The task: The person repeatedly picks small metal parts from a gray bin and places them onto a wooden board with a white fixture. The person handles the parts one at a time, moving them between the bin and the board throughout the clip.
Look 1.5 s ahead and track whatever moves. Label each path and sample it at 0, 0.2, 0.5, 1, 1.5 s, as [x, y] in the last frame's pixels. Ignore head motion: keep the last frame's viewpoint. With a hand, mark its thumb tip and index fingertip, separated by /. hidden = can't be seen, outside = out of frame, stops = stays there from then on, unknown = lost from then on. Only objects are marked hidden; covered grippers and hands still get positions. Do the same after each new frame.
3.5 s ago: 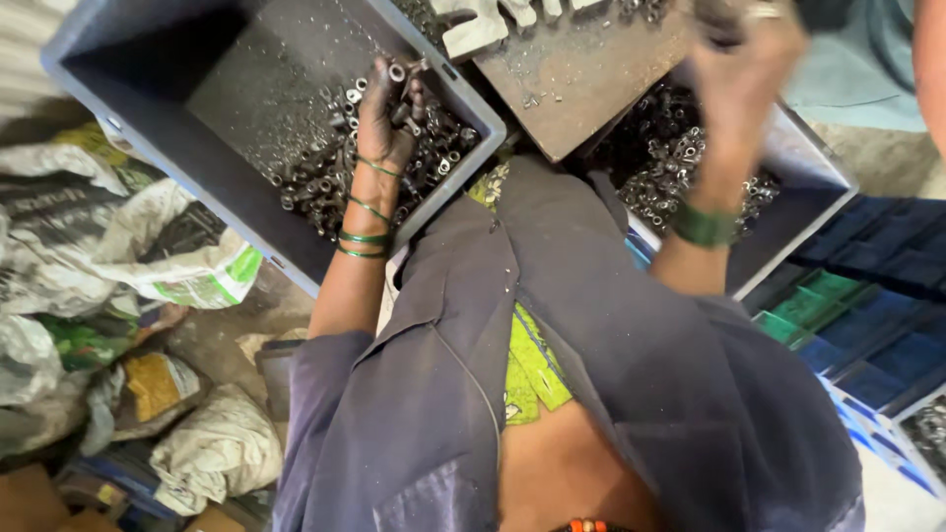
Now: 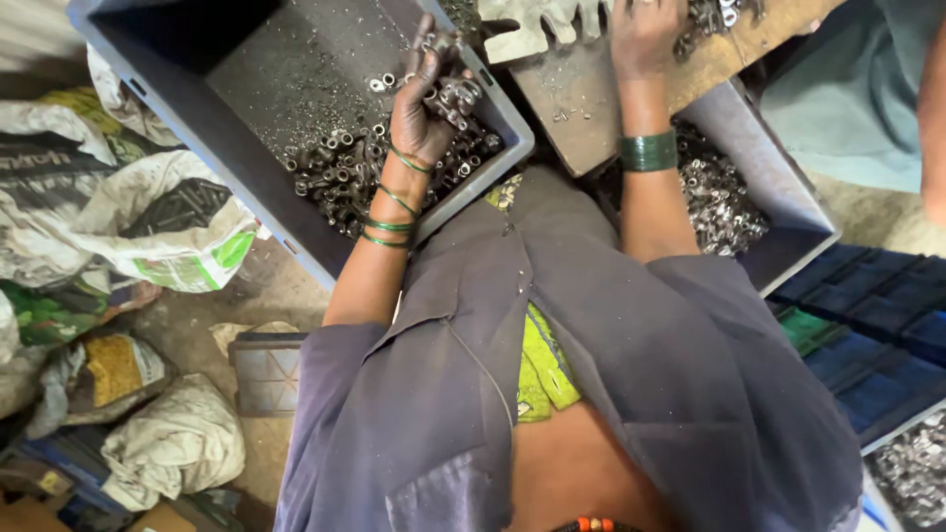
handful of small metal parts: [451, 89] [451, 104] [411, 121] [380, 87] [386, 85]
left hand: [427, 58]/[433, 21] [427, 70]/[443, 51] [386, 80]/[410, 66] [371, 56]/[399, 45] [355, 55]/[380, 41]

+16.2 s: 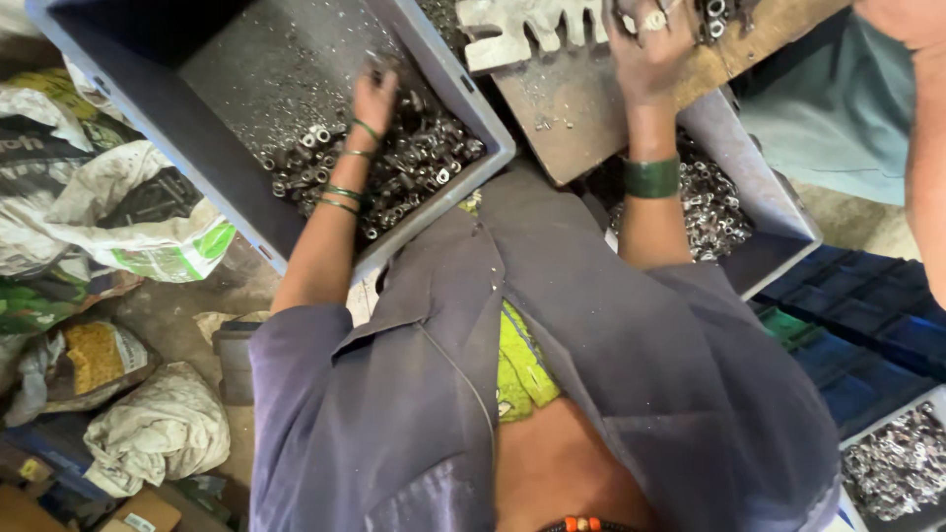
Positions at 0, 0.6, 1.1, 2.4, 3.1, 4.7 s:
large gray plastic bin: [281, 111] [375, 160] [379, 152] [336, 137] [297, 97] [348, 157]
left hand: [399, 48]/[398, 46] [409, 248]/[392, 208] [388, 252]/[390, 243] [367, 100]/[315, 19] [357, 115]/[340, 48] [391, 62]/[408, 55]

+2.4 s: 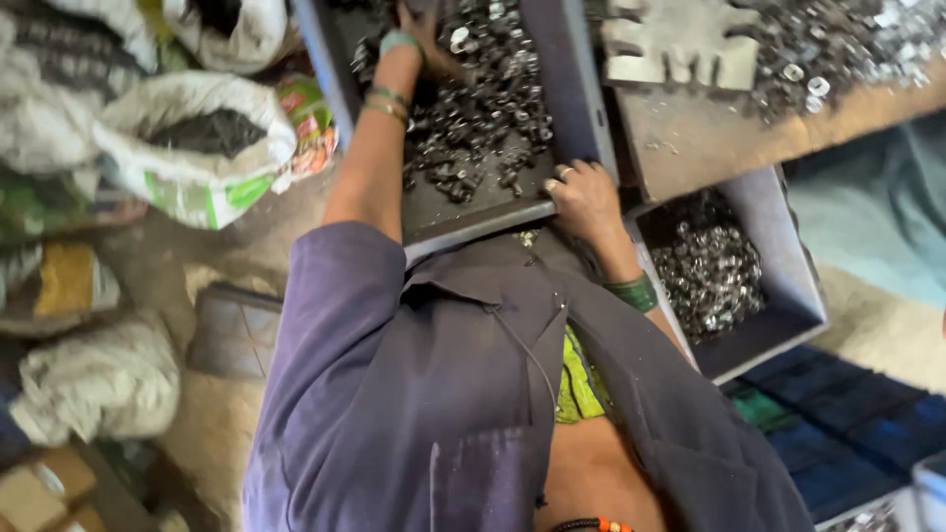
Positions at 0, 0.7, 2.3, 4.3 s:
large gray plastic bin: [455, 106] [437, 59] [493, 118] [493, 118]
handful of small metal parts: hidden hidden [551, 81] [566, 97]
left hand: [471, 89]/[444, 6] [450, 103]/[453, 39] [525, 55]/[539, 56] [565, 91]/[565, 57]
right hand: [556, 203]/[550, 193] [534, 204]/[535, 199] [557, 79]/[575, 41] [726, 19]/[756, 39]

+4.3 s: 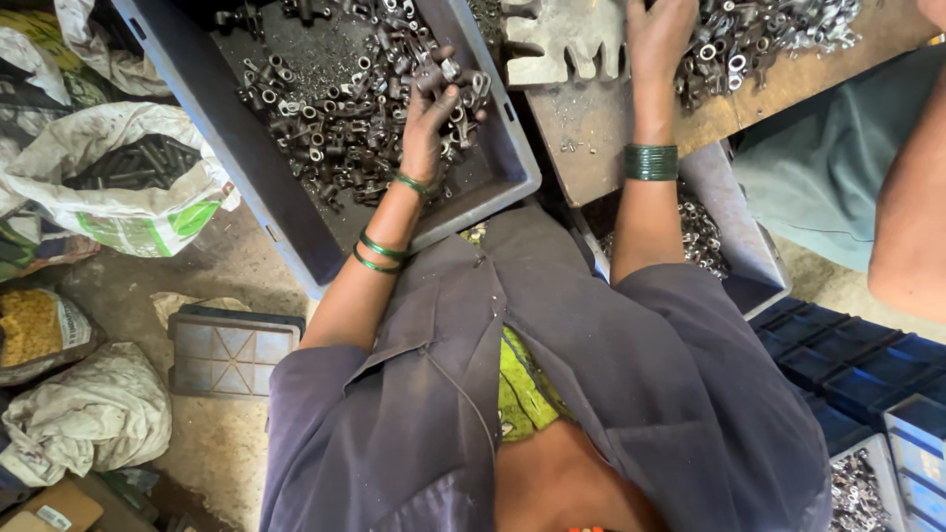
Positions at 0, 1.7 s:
left hand: [449, 86]/[448, 48] [403, 62]/[444, 49]
right hand: outside/[655, 1] [707, 39]/[736, 40]

